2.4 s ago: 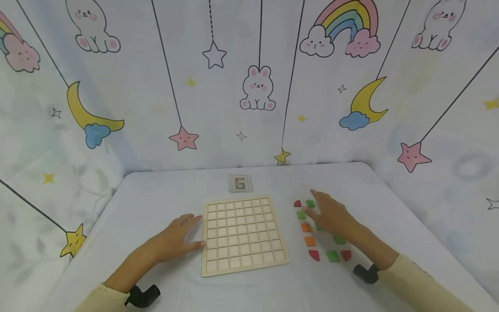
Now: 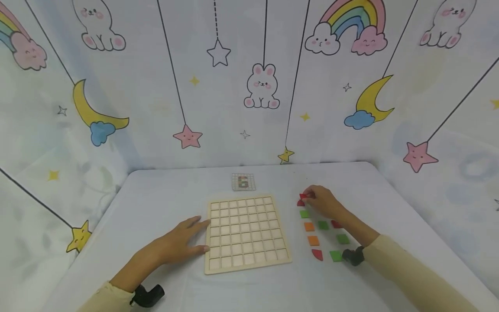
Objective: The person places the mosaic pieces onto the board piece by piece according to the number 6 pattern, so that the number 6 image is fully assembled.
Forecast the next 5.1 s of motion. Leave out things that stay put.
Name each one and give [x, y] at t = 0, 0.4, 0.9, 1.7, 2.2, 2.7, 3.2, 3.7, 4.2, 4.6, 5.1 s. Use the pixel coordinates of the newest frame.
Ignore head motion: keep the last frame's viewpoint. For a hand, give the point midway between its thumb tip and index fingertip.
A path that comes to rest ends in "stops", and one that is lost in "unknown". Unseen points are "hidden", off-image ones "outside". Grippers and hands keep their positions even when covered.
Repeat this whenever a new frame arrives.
red quarter-circle tile: [304, 197] [283, 201] [263, 204] [251, 209] stops
green square tile: [314, 203] [314, 203] [314, 203] [314, 203] [314, 203] [314, 202] [314, 202] [313, 202] [294, 196] [263, 202] [245, 206]
right hand: [305, 199] [285, 203] [264, 207] [254, 211] [262, 206] [308, 194] [316, 203] [315, 202] [296, 196] [264, 203] [245, 207]

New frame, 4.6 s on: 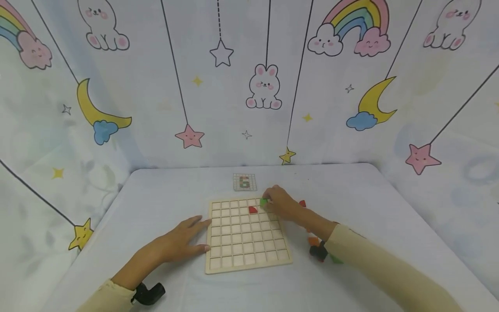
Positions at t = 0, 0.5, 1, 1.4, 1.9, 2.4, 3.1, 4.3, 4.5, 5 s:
green square tile: [264, 203] [247, 206] [243, 210] stops
red quarter-circle tile: [302, 204] [302, 204] [302, 204] [302, 204] [302, 204] [302, 204] [302, 204] [289, 201] [280, 199] [251, 202]
right hand: [266, 203] [246, 207] [245, 211] [245, 213] [256, 206] [286, 199] [304, 205] [292, 201] [282, 200] [253, 203]

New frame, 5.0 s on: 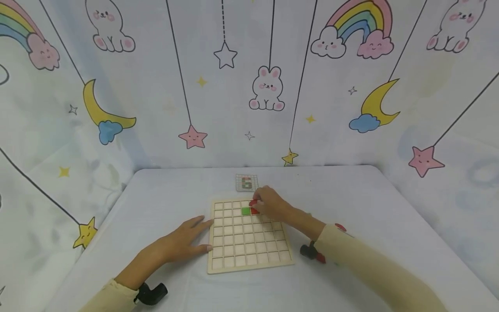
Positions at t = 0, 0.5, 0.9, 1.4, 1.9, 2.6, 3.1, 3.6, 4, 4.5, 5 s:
red quarter-circle tile: [253, 203] [240, 208] [237, 210] stops
green square tile: hidden hidden hidden hidden hidden [309, 217] [308, 218] [304, 215] [290, 212] [262, 213] [240, 217]
right hand: [255, 204] [241, 209] [238, 213] [239, 214] [268, 207] [306, 214] [310, 220] [305, 217] [291, 212] [262, 215] [241, 218]

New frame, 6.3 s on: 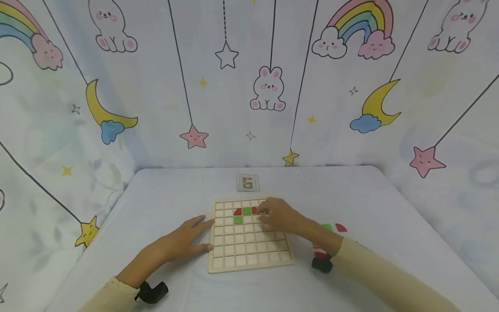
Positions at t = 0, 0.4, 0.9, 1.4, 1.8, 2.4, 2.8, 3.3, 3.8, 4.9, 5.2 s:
red quarter-circle tile: [341, 227] [341, 227] [341, 227] [341, 228] [341, 228] [327, 217] [302, 213] [274, 218] [261, 225] stops
right hand: [259, 217] [300, 210] [337, 218] [342, 230] [343, 231] [327, 221] [303, 216] [274, 223] [262, 229] [273, 224] [294, 218]

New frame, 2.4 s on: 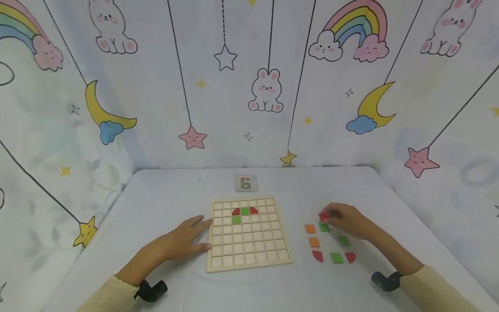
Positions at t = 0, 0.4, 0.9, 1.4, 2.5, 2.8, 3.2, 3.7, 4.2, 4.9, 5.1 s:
red quarter-circle tile: [324, 217] [300, 212] [272, 218] [259, 225] stops
green square tile: [324, 228] [324, 228] [324, 228] [324, 228] [324, 228] [324, 228] [324, 228] [325, 227] [325, 228] [310, 216] [293, 215]
right hand: [324, 221] [300, 216] [272, 223] [260, 228] [271, 224] [292, 218] [315, 216] [326, 230] [327, 230] [311, 219] [295, 217]

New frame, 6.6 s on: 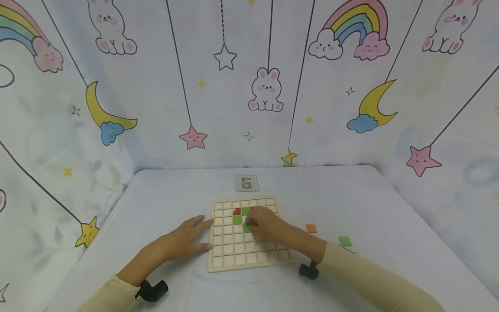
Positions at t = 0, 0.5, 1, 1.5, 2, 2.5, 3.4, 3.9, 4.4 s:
orange square tile: [311, 228] [311, 228] [311, 228] [311, 228] [311, 227] [305, 224] [260, 219] [242, 225] [238, 229]
right hand: [249, 227] [269, 220] [306, 216] [313, 228] [314, 231] [306, 226] [261, 222] [243, 226] [239, 231]

